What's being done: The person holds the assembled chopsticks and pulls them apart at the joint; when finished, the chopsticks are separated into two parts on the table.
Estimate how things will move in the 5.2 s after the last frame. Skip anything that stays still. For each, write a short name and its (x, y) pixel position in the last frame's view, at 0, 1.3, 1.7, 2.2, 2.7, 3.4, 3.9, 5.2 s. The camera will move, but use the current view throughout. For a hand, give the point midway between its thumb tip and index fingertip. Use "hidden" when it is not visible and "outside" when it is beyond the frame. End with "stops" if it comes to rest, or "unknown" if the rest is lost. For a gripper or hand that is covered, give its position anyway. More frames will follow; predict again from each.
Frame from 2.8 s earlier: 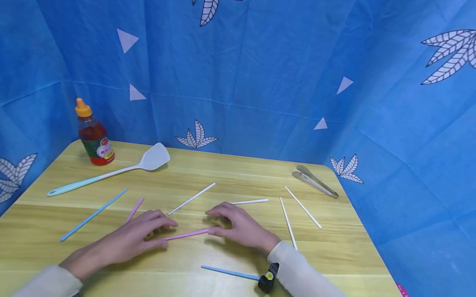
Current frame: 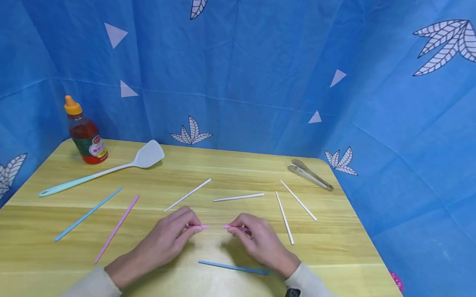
pink chopstick: (199, 227) (197, 212) stops
pink chopstick half: (237, 229) (243, 212) (241, 215) (242, 215) (242, 214) (241, 215) (241, 214) hidden
pink chopstick: (118, 229) (118, 229) (118, 229) (118, 229) (118, 229) (118, 229) (118, 227) (151, 217)
left hand: (201, 227) (203, 211) (204, 214) (204, 213) (203, 213) (146, 205) (129, 215) (155, 219)
right hand: (234, 228) (238, 212) (235, 214) (235, 214) (235, 214) (235, 214) (235, 213) (232, 210)

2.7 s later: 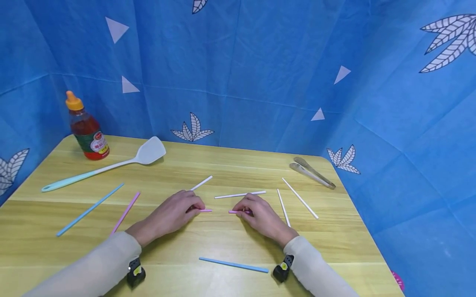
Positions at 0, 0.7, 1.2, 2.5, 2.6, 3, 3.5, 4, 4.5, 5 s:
pink chopstick: (118, 224) (118, 224) (118, 225) (150, 217) (158, 217) (190, 223) (207, 220) (216, 222) (217, 222) (195, 218)
left hand: (204, 210) (147, 201) (130, 211) (156, 216) (164, 217) (191, 223) (202, 223) (213, 223) (214, 223) (199, 218)
right hand: (236, 211) (236, 212) (236, 211) (233, 208) (230, 208) (214, 216) (218, 220) (222, 223) (225, 224) unknown

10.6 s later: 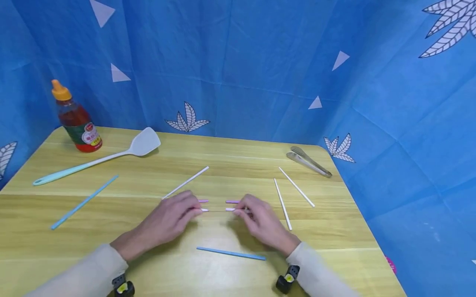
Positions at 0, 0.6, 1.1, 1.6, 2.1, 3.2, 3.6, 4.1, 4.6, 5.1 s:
white chopstick: (194, 211) (172, 204) (186, 214) (192, 217) stops
white chopstick half: (239, 210) (257, 205) (241, 213) (241, 217) (240, 216) stops
white chopstick: (185, 182) (185, 182) (185, 182) (185, 182) (185, 182) (187, 182) (195, 188) (211, 207) (216, 213) (217, 217)
left hand: (199, 210) (181, 204) (195, 213) (201, 216) (201, 214) (185, 184) (190, 191) (204, 207) (207, 213) (214, 218)
right hand: (245, 209) (253, 206) (238, 214) (238, 217) (237, 216) (237, 216) (239, 208) (230, 202) (227, 213) (224, 219)

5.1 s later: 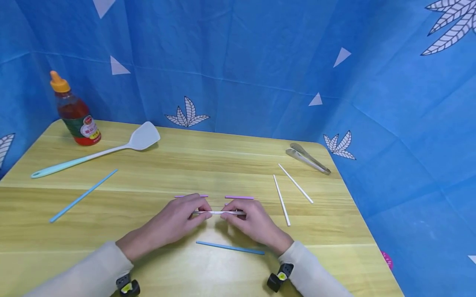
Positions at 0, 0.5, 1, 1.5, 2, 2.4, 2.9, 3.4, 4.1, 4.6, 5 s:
white chopstick: (216, 212) (197, 211) (183, 206) (186, 215) (191, 217) stops
white chopstick half: hidden (243, 208) (258, 208) (246, 215) (243, 220) stops
blue chopstick: (231, 247) (231, 247) (231, 247) (231, 247) (231, 247) (231, 247) (231, 247) (231, 247) (228, 239) (222, 216) (218, 210)
left hand: (213, 213) (204, 213) (190, 205) (194, 215) (197, 217) (198, 217) (198, 214) (196, 210) (204, 214) (213, 217) (211, 211)
right hand: (223, 215) (240, 212) (254, 208) (243, 216) (240, 220) (239, 220) (236, 226) (239, 244) (239, 237) (232, 215) (226, 211)

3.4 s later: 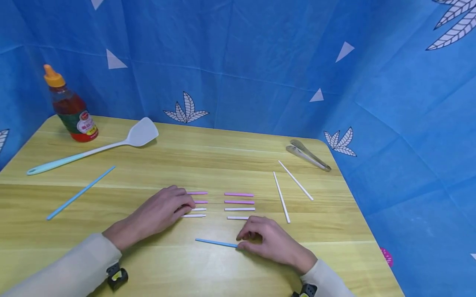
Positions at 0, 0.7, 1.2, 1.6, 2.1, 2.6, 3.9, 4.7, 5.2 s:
blue chopstick: (230, 245) (227, 237) (221, 214) (217, 208) (216, 207) (174, 194) (189, 184) stops
blue chopstick half: hidden hidden hidden hidden hidden (259, 196) (239, 186) stops
left hand: (195, 207) (204, 212) (212, 215) (210, 209) (213, 208) (186, 195) (199, 184) (195, 180) (119, 167)
right hand: (239, 242) (239, 235) (232, 213) (226, 209) (222, 208) (252, 196) (235, 186) stops

